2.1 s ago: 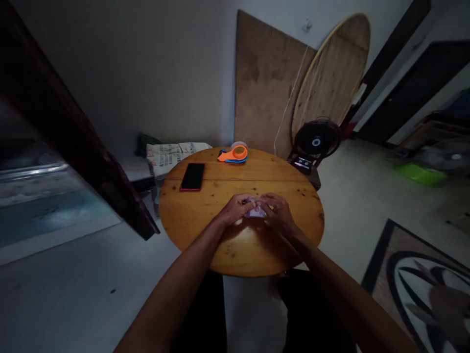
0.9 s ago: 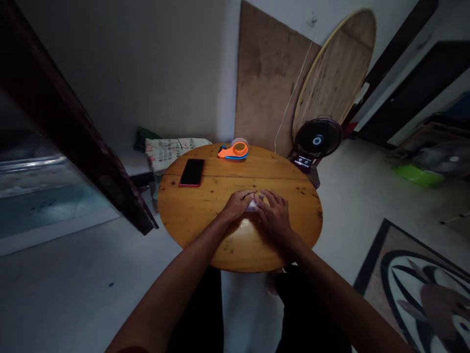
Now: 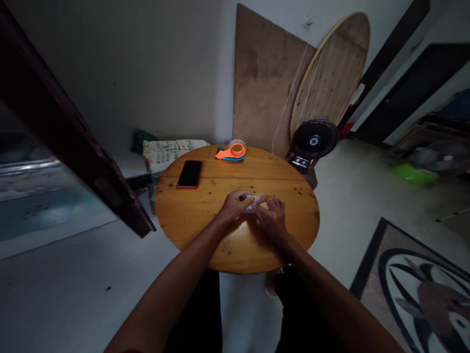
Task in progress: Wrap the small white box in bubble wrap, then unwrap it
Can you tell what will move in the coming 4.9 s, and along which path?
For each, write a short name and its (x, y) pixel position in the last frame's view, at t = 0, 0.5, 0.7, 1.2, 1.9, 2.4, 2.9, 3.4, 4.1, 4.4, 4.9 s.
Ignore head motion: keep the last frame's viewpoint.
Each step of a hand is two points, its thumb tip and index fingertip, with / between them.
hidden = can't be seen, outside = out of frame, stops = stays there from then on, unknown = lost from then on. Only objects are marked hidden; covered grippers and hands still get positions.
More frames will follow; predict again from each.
left hand: (253, 199)/(253, 199) (251, 199)/(254, 197) (251, 199)/(253, 196) (249, 198)/(253, 196) (250, 199)/(254, 195) (249, 197)/(254, 194) (249, 197)/(254, 193) (245, 199)/(247, 185) (245, 195)/(243, 187) (248, 196)/(245, 188) (234, 190)/(235, 185)
right hand: (256, 208)/(252, 209) (254, 208)/(252, 201) (255, 208)/(253, 200) (255, 207)/(252, 199) (255, 207)/(253, 202) (257, 207)/(253, 198) (255, 206)/(251, 196) (265, 203)/(260, 196) (263, 204)/(257, 197) (258, 207)/(252, 200) (272, 202)/(270, 193)

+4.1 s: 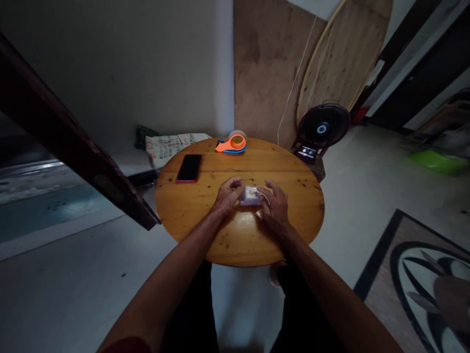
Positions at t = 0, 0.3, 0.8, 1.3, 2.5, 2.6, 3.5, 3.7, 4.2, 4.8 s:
bubble wrap sheet: (250, 196) (250, 196) (250, 195) (250, 195) (250, 194) (250, 194) (252, 190) (252, 187) (256, 184) (256, 191)
left hand: (244, 188)/(242, 180) (247, 189)/(245, 181) (233, 182)/(234, 178) (243, 187)/(241, 181) (246, 190)/(244, 186) (247, 191)/(245, 187) (255, 202)/(250, 192) (252, 202)/(250, 189) (255, 204)/(254, 186) (251, 195)/(251, 190)
right hand: (262, 197)/(257, 190) (258, 200)/(251, 193) (273, 195)/(271, 185) (271, 191)/(268, 192) (266, 193)/(266, 192) (265, 191)/(266, 188) (254, 183)/(253, 182) (256, 180)/(255, 179) (263, 172)/(263, 171) (263, 172)/(262, 169)

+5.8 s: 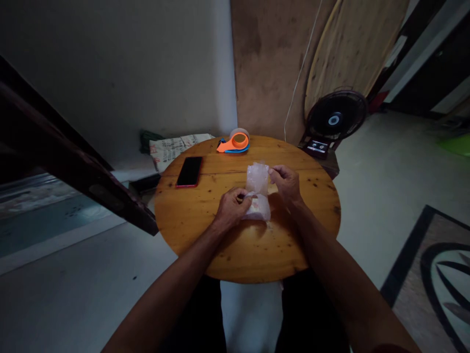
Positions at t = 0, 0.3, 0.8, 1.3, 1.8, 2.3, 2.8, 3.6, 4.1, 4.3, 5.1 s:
small white box: (256, 207) (254, 207) (256, 206) (256, 205) (256, 205) (253, 199) (254, 198) (251, 199) (253, 197) (253, 201) (253, 201)
bubble wrap sheet: (258, 192) (256, 194) (257, 195) (256, 195) (258, 195) (256, 191) (257, 187) (254, 188) (255, 190) (255, 196) (247, 210)
left hand: (251, 198)/(251, 200) (247, 195)/(245, 197) (240, 194)/(237, 193) (239, 191)/(236, 192) (238, 189)/(233, 192) (230, 187)/(225, 184) (231, 196)/(241, 183) (230, 189)/(232, 177) (236, 201)/(242, 194) (246, 226)/(252, 225) (189, 294)/(188, 275)
right hand: (270, 170)/(270, 174) (255, 187)/(256, 182) (266, 180)/(263, 173) (268, 183)/(264, 175) (267, 188)/(265, 183) (280, 181)/(276, 179) (270, 176)/(267, 177) (278, 177)/(275, 183) (281, 180)/(278, 180) (282, 180)/(278, 179) (369, 260)/(363, 249)

